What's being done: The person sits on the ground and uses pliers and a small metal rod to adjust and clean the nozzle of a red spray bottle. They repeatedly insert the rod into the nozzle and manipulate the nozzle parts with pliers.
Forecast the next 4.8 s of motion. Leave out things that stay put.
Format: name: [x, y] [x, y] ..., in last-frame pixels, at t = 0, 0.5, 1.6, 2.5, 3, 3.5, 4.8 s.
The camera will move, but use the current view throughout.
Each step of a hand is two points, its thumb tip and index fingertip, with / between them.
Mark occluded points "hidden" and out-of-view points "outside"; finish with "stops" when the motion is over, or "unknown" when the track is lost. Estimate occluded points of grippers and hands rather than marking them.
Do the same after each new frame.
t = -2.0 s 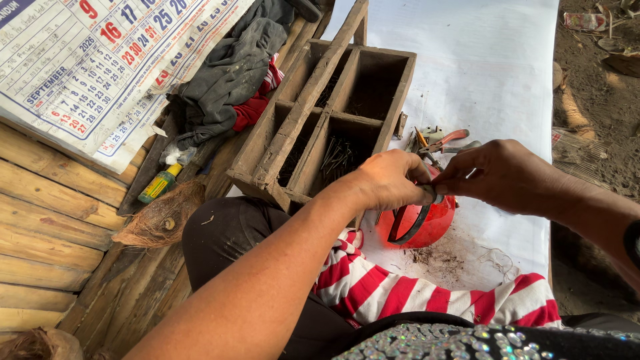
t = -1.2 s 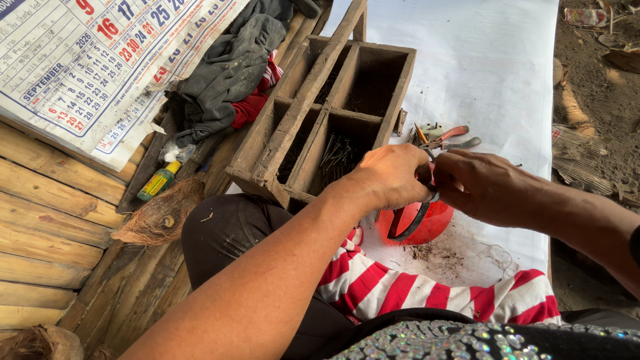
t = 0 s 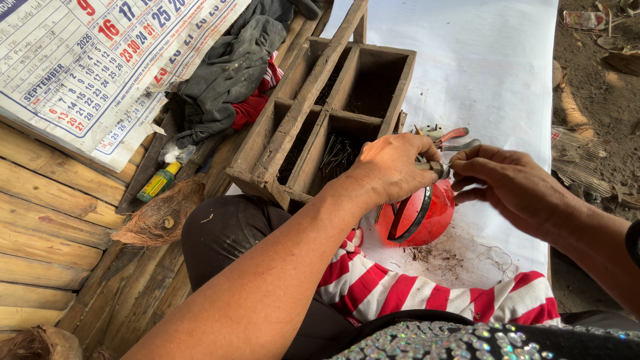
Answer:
brass faucet: [434, 169] [434, 172] [443, 153] [427, 144] [433, 145] [436, 143] [417, 148]
thin white thread: [492, 258] [492, 258] [489, 255] [491, 256] [492, 258] [491, 256] [438, 152]
left hand: [436, 180]/[434, 165] [438, 181]/[432, 169] [441, 158]/[434, 150] [436, 145]/[429, 140] [436, 158]/[438, 136] [440, 155]/[443, 136] [429, 130]/[424, 149]
right hand: [461, 161]/[448, 167] [445, 170]/[449, 167] [466, 144]/[449, 153] [461, 149]/[441, 164] [452, 146]/[437, 151] [458, 142]/[446, 148] [454, 160]/[435, 164]

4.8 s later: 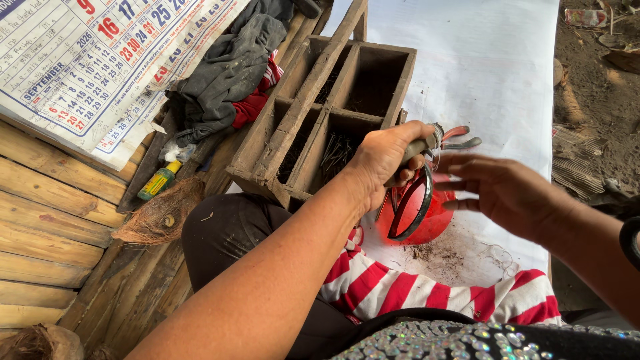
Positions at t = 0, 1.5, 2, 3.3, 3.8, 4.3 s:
brass faucet: [417, 148] [416, 157] [427, 196] [430, 180] [435, 158] [426, 156]
thin white thread: [438, 152] [448, 145] [461, 160] [444, 180] [445, 165] [438, 154]
left hand: [429, 130]/[424, 149] [428, 125]/[441, 154] [448, 191]/[421, 205] [435, 191]/[422, 173] [437, 167]/[431, 153] [434, 161]/[424, 152]
right hand: [454, 159]/[435, 164] [466, 153]/[455, 161] [485, 126]/[478, 133] [437, 165]/[435, 174] [440, 180]/[437, 197] [448, 165]/[430, 170]

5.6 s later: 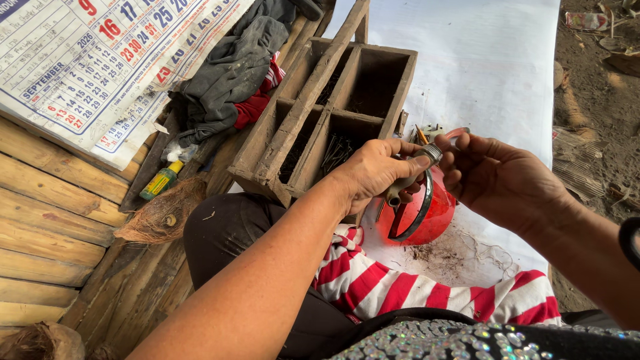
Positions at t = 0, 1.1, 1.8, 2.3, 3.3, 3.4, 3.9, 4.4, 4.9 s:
brass faucet: [410, 174] [404, 168] [386, 158] [400, 167] [404, 190] [411, 191] [424, 162] [414, 169] [413, 169]
thin white thread: [434, 151] [426, 149] [486, 254] [426, 153] [485, 251] [485, 252] [440, 153] [440, 148] [438, 147]
left hand: [428, 162]/[424, 161] [421, 152]/[416, 151] [394, 136]/[395, 154] [408, 144]/[414, 158] [416, 178]/[420, 168] [426, 184]/[429, 169] [433, 162]/[424, 159] [416, 145]/[425, 166] [416, 144]/[427, 168]
right hand: [474, 141]/[463, 142] [444, 157]/[423, 164] [476, 218]/[484, 214] [429, 169]/[412, 157] [447, 167]/[437, 181] [437, 160]/[423, 172] [453, 161]/[434, 155] [457, 160]/[445, 161] [454, 148]/[444, 152]

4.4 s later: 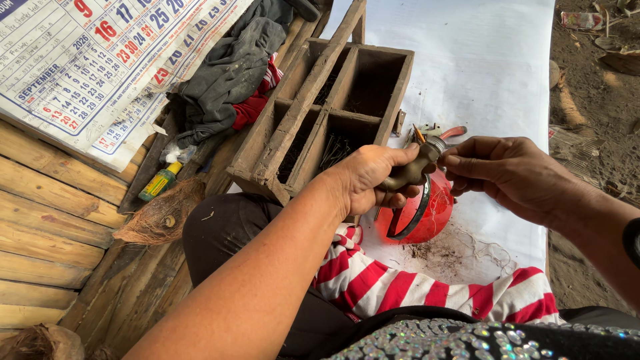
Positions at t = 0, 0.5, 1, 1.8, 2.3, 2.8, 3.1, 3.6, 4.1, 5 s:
brass faucet: [412, 170] [411, 170] [411, 168] [432, 171] [418, 172] [423, 169] [421, 164] [435, 177] [425, 169] [411, 166]
thin white thread: [438, 149] [436, 148] [433, 144] [443, 167] [436, 163] [440, 162] [447, 148] [453, 171] [441, 162] [482, 252]
left hand: [414, 146]/[424, 166] [414, 145]/[426, 168] [414, 144]/[430, 167] [431, 168]/[422, 174] [430, 154]/[417, 178] [435, 154]/[413, 178] [428, 142]/[419, 171] [439, 165]/[422, 182] [432, 156]/[420, 179] [411, 143]/[423, 162]
right hand: [455, 160]/[443, 162] [452, 148]/[442, 152] [454, 136]/[445, 145] [471, 149]/[458, 144] [450, 170]/[444, 161] [450, 166]/[452, 160] [466, 139]/[453, 150] [482, 133]/[473, 139] [450, 158]/[430, 165] [462, 188]/[470, 200]

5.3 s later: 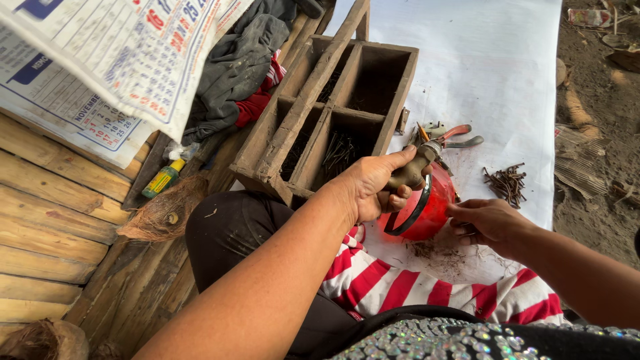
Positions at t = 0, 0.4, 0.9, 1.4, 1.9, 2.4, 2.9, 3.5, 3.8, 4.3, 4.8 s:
brass faucet: [412, 171] [407, 171] [415, 174] [426, 169] [440, 172] [437, 177] [433, 163] [433, 154] [434, 152] [433, 155] [433, 164]
thin white thread: [464, 238] [481, 252] [485, 247] [482, 246] [481, 247] [482, 247] [484, 248] [451, 151] [451, 148] [447, 146] [453, 145]
left hand: [415, 146]/[423, 168] [411, 147]/[421, 170] [426, 155]/[424, 177] [437, 158]/[419, 180] [440, 171]/[428, 168] [439, 172]/[428, 171] [434, 156]/[420, 160] [444, 166]/[431, 155] [445, 161]/[430, 157] [442, 155]/[437, 166] [444, 151]/[439, 173]
right hand: [448, 206]/[446, 213] [488, 250]/[492, 254] [470, 183]/[465, 175] [460, 158]/[458, 155] [471, 142]/[463, 149] [447, 171]/[444, 168] [460, 158]/[446, 164] [465, 152]/[453, 153] [463, 152]/[453, 153] [464, 146]/[453, 155] [464, 147]/[460, 154]

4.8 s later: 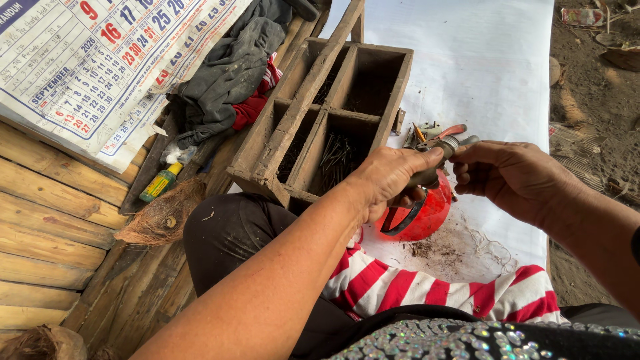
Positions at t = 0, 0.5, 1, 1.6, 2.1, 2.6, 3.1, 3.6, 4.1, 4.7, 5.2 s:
brass faucet: [430, 165] [426, 157] [433, 151] [437, 155] [425, 172] [418, 162] [414, 162] [413, 167] [418, 145] [404, 160] [404, 160]
thin white thread: [449, 146] [444, 140] [451, 145] [454, 150] [445, 146] [443, 134] [441, 132] [481, 246] [484, 246] [482, 247] [430, 152]
left hand: [441, 152]/[436, 174] [435, 150]/[434, 164] [442, 161]/[436, 155] [443, 168]/[435, 159] [432, 147]/[443, 168] [427, 127]/[442, 152] [424, 124]/[442, 152] [448, 135]/[432, 156] [424, 112]/[439, 142] [411, 141]/[409, 164] [414, 137]/[421, 159]
right hand: [461, 148]/[457, 155] [459, 147]/[450, 154] [467, 150]/[453, 156] [459, 159]/[465, 162] [461, 147]/[469, 147] [467, 156]/[473, 160] [456, 139]/[438, 149] [458, 138]/[450, 147] [468, 139]/[465, 147] [466, 148]/[466, 154] [440, 178]/[434, 174]

